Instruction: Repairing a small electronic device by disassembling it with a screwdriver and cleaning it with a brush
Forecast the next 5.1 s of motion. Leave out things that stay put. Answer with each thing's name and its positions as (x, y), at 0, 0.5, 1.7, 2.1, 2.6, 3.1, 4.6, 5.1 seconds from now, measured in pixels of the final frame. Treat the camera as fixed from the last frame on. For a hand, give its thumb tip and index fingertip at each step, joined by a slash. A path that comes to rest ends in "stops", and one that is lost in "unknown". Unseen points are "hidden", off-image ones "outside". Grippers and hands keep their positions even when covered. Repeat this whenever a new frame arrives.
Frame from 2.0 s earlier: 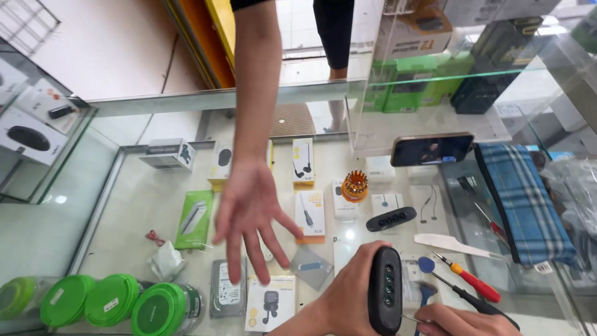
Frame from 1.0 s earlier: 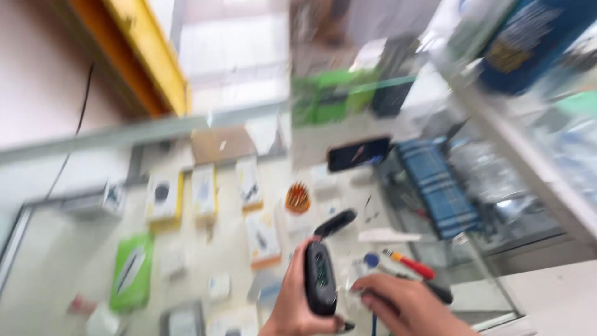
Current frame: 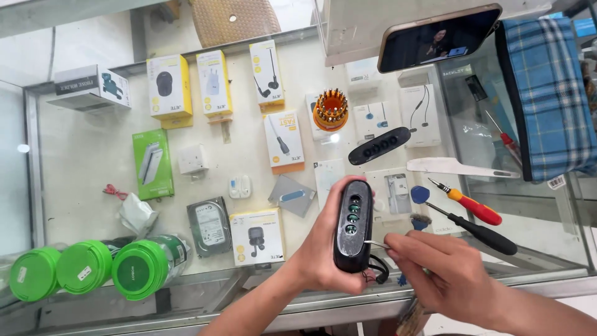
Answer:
black oval portable speaker: (354, 226) (361, 232) (361, 232) (361, 245) (363, 255) (364, 252) (360, 257) (361, 250)
metal tweezers: (382, 245) (385, 250) (379, 248) (385, 257) (385, 260) (382, 254) (406, 275) (421, 261)
left hand: (363, 274)/(367, 182) (364, 283)/(380, 200) (367, 281)/(378, 194) (349, 294)/(391, 216) (342, 291)/(399, 238) (356, 290)/(396, 224) (350, 306)/(384, 228) unknown
right hand: (396, 255)/(391, 243) (400, 259)/(391, 251) (387, 256)/(382, 265) (400, 269)/(395, 260) (413, 273)/(387, 250) (402, 271)/(390, 261) (430, 285)/(417, 272) (459, 264)/(473, 263)

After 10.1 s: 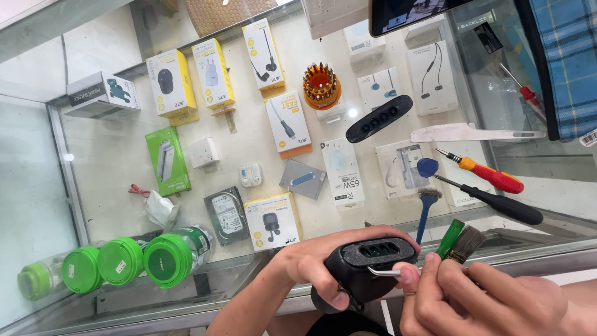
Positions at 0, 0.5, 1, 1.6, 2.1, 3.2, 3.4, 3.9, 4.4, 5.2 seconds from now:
black oval portable speaker: (369, 266) (368, 257) (346, 217) (310, 194) (337, 221) (358, 245) (359, 247) (360, 246) (364, 238) (361, 233)
metal tweezers: (391, 273) (386, 269) (404, 249) (482, 233) (418, 220) (413, 243) (412, 245) (412, 249) (409, 231) (394, 218)
left hand: (338, 299)/(411, 247) (346, 301)/(410, 224) (384, 263)/(323, 163) (340, 240)/(308, 140) (370, 271)/(323, 160) (392, 287)/(346, 203) (392, 285)/(348, 205) (393, 279)/(348, 205) (393, 294)/(353, 186) (391, 282)/(354, 178)
right hand: (400, 282)/(420, 279) (394, 275)/(409, 275) (411, 276)/(427, 250) (467, 245)/(469, 235) (432, 231)/(436, 223) (435, 246)/(433, 235) (433, 248)/(430, 235) (434, 251)/(433, 241) (436, 241)/(437, 234) (406, 224)/(417, 225)

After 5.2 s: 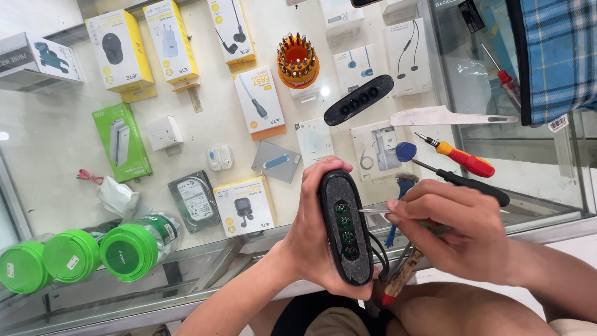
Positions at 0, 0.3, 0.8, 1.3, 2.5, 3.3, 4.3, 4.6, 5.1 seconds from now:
black oval portable speaker: (345, 227) (338, 225) (343, 217) (299, 202) (315, 182) (317, 185) (319, 191) (318, 192) (313, 188)
metal tweezers: (381, 211) (369, 208) (397, 197) (485, 163) (385, 204) stops
smartphone playing a video: (367, 2) (367, 2) (367, 2) (367, 2) outside outside outside outside outside
left hand: (375, 276)/(338, 168) (372, 272)/(325, 165) (364, 271)/(337, 154) (277, 257)/(345, 158) (330, 242)/(332, 130) (331, 248)/(336, 134) (334, 258)/(338, 138) (333, 256)/(337, 138) (341, 242)/(316, 126)
right hand: (391, 215)/(402, 216) (376, 216)/(383, 217) (407, 198)/(417, 199) (475, 174)/(493, 172) outside (395, 2)/outside outside outside (392, 39)/(401, 10)

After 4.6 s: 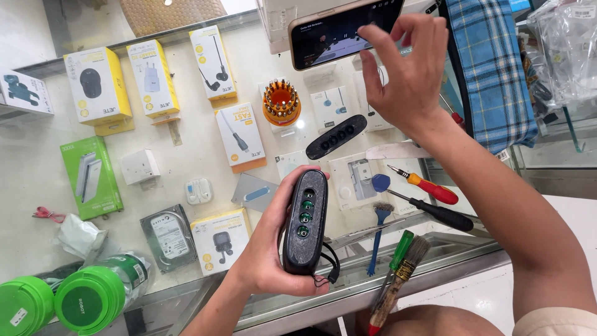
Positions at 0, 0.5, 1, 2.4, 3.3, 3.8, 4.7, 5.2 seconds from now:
black oval portable speaker: (305, 222) (301, 219) (294, 223) (324, 214) (325, 222) (325, 224) (327, 223) (331, 224)
red and yellow screwdriver: (428, 187) (428, 187) hidden (412, 200) (396, 219) (381, 221) (381, 223) (398, 220)
left hand: (322, 284)/(321, 172) (329, 270)/(303, 162) (320, 285)/(299, 164) (346, 283)/(321, 158) (344, 285)/(328, 173) (335, 271)/(327, 182) (342, 270)/(326, 178) (345, 273)/(326, 179)
right hand: (368, 44)/(366, 31) (363, 88)/(370, 65) (393, 195)/(379, 188) (413, 205)/(397, 189) (387, 244)/(370, 220) (386, 211)/(369, 223) (358, 221)/(356, 217) (375, 220)/(376, 221)

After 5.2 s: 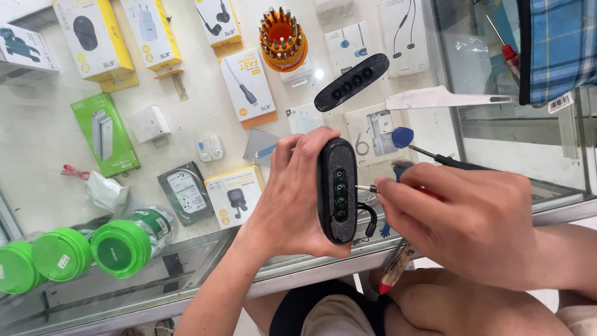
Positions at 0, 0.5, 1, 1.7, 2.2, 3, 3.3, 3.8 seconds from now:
red and yellow screwdriver: (415, 191) (422, 174) (415, 176) (410, 173) (405, 170) (396, 195) (402, 204) (405, 184)
left hand: (352, 242)/(332, 139) (354, 232)/(327, 131) (354, 230)/(326, 131) (365, 211)/(319, 130) (367, 216)/(318, 126) (356, 230)/(321, 138) (360, 234)/(322, 144) (354, 244)/(340, 153)
right hand: (387, 188)/(389, 190) (397, 177)/(388, 173) (392, 174)/(389, 179) (386, 173)/(384, 169) (382, 170)/(368, 164) (371, 171)/(369, 178) (372, 184)/(374, 189) (369, 182)/(364, 181)

